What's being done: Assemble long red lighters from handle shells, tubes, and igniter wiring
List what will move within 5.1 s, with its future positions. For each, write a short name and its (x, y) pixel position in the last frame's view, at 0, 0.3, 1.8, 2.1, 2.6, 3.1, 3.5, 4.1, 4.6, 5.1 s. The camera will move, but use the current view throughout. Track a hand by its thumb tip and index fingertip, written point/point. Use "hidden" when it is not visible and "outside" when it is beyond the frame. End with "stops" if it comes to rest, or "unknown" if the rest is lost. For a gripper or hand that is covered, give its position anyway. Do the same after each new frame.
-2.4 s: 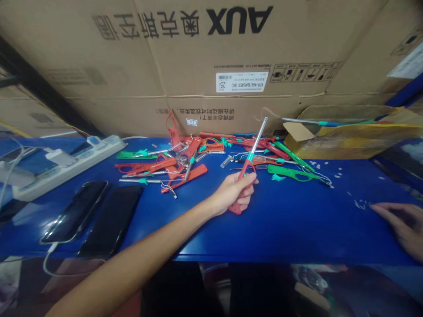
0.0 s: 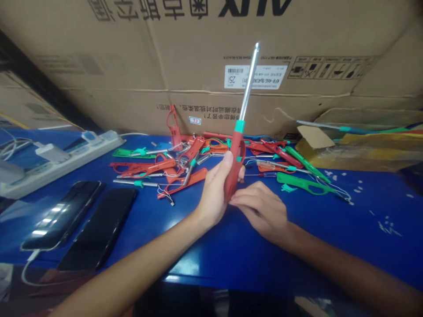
assembled long red lighter: (238, 137) (247, 138) (233, 149) (248, 145) (236, 144) (247, 142) (236, 124) (235, 119) (231, 118) (234, 116)
small screwdriver with clear handle: (264, 174) (264, 174) (264, 174) (264, 174) (273, 168) (283, 160) (292, 153) (295, 190) (293, 190) (291, 190)
left hand: (230, 150)/(243, 175) (237, 154)/(247, 180) (135, 234)/(127, 201) (246, 160)/(225, 134) (251, 160)/(254, 159) (248, 157)/(260, 162) (241, 151)/(252, 155) (236, 150)/(236, 166) stops
right hand: (238, 204)/(230, 203) (231, 203)/(239, 200) (226, 199)/(223, 197) (233, 194)/(234, 192) (252, 209)/(253, 200) (264, 176)/(262, 173) (288, 161)/(291, 155) (287, 191)/(296, 189) (285, 192)/(294, 189) (283, 191)/(290, 189)

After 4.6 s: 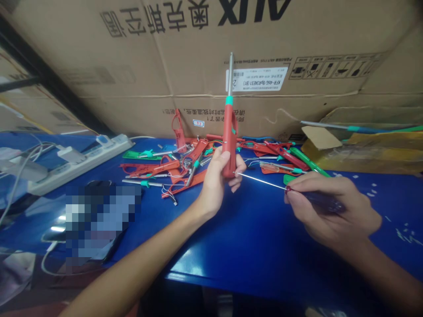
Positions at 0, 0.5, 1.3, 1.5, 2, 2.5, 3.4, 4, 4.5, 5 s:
assembled long red lighter: (229, 119) (232, 117) (226, 117) (231, 116) (229, 110) (228, 110) (231, 112) (230, 113) (229, 110) (232, 113)
small screwdriver with clear handle: (288, 188) (286, 189) (272, 179) (275, 178) (272, 176) stops
left hand: (232, 148)/(236, 161) (233, 149)/(235, 163) (227, 149)/(228, 162) (230, 150)/(231, 160) (228, 151)/(231, 156) (229, 151)/(231, 156) (230, 153)/(232, 155) stops
right hand: (285, 192)/(292, 189) (283, 192)/(288, 188) (274, 187)/(273, 179) (275, 183)/(275, 175) (274, 184)/(272, 176) (273, 182)/(273, 180) (273, 178)/(272, 185) (266, 186)/(269, 179) (269, 182)/(268, 174) (269, 184)/(269, 181)

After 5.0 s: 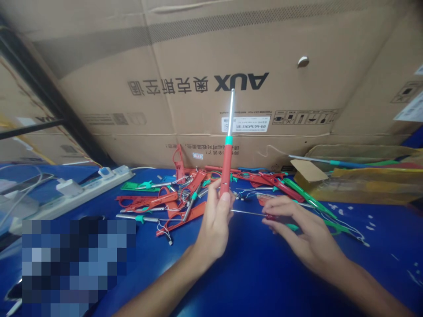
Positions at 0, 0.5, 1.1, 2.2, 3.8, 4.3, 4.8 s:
assembled long red lighter: (228, 153) (228, 153) (226, 151) (226, 149) (241, 154) (241, 156) (241, 157)
small screwdriver with clear handle: (266, 215) (265, 214) (265, 209) (252, 218) (264, 226) (258, 229) (266, 217)
left hand: (227, 191)/(229, 187) (226, 191)/(229, 187) (226, 189)/(229, 189) (228, 188)/(229, 192) (235, 203)/(236, 196) (233, 203)/(235, 194) (258, 210)/(245, 192)
right hand: (267, 220)/(266, 218) (267, 219)/(266, 217) (268, 216)/(265, 212) (255, 225)/(248, 226) (262, 231)/(257, 229) (255, 227)/(257, 240) (266, 208)/(251, 207)

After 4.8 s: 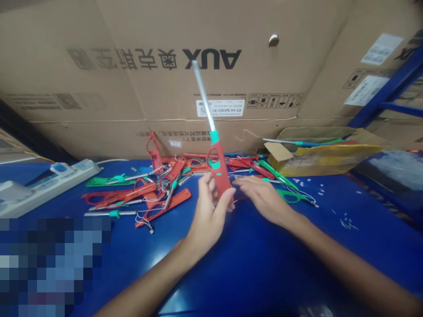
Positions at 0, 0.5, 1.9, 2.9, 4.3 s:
assembled long red lighter: (215, 144) (237, 170) (327, 123) hidden hidden
left hand: (232, 191)/(221, 177) (251, 213)/(249, 197) (252, 222)/(253, 211) (252, 223)/(255, 211) (182, 174)/(178, 169)
right hand: (240, 189)/(228, 190) (247, 183)/(239, 179) (330, 130)/(321, 129) unknown

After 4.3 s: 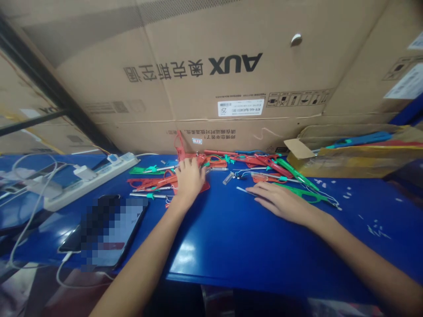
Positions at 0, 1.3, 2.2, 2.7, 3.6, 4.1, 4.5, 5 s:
small screwdriver with clear handle: (251, 193) (265, 190) stops
red handle shell: (202, 183) (217, 174) (222, 177) (229, 190) (244, 191) (244, 178) (217, 163) (212, 161)
green handle shell: (301, 193) (283, 186) (264, 187) (267, 186) (273, 185) stops
left hand: (203, 167)/(200, 162) (243, 192)/(251, 190) (224, 180)/(231, 177) (244, 177)/(233, 165) (228, 175)/(221, 164) (263, 215)/(264, 199) (237, 185)/(237, 177) (241, 184)/(241, 174)
right hand: (257, 199)/(247, 192) (271, 188)/(264, 179) (253, 197)/(245, 193) (259, 189)/(252, 178) (269, 175)/(265, 170) (273, 167)/(270, 161) (256, 161)/(254, 156) (273, 164)/(268, 160)

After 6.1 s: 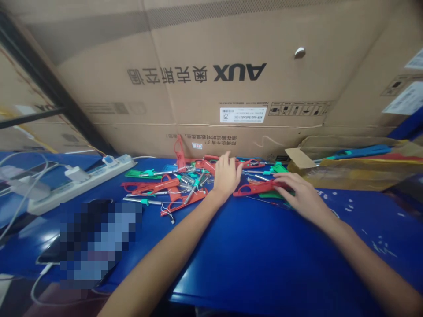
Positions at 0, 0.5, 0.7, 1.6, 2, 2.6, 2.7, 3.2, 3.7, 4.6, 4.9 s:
red handle shell: (255, 188) (252, 193) (252, 192) (246, 220) (246, 221) (252, 221) stops
metal tube with green collar and wiring: hidden hidden hidden hidden hidden (264, 172) (264, 172) (263, 171) (254, 163) (224, 176) (224, 187)
left hand: (240, 165)/(236, 162) (223, 162)/(228, 162) (237, 164)/(240, 165) (235, 194)/(230, 192) (245, 212)/(244, 194) (236, 198)/(232, 184) (239, 202)/(237, 187) (240, 207)/(241, 193) (231, 179)/(230, 178) (249, 191)/(254, 191) (253, 197)/(258, 193)
right hand: (276, 187)/(272, 185) (269, 192)/(264, 188) (270, 189)/(267, 172) (257, 223)/(260, 227) (255, 225)/(254, 225) (275, 185)/(271, 180) (278, 182)/(273, 178) (273, 172)/(266, 173) (273, 156)/(265, 153) (266, 199)/(258, 177) (256, 203)/(253, 198)

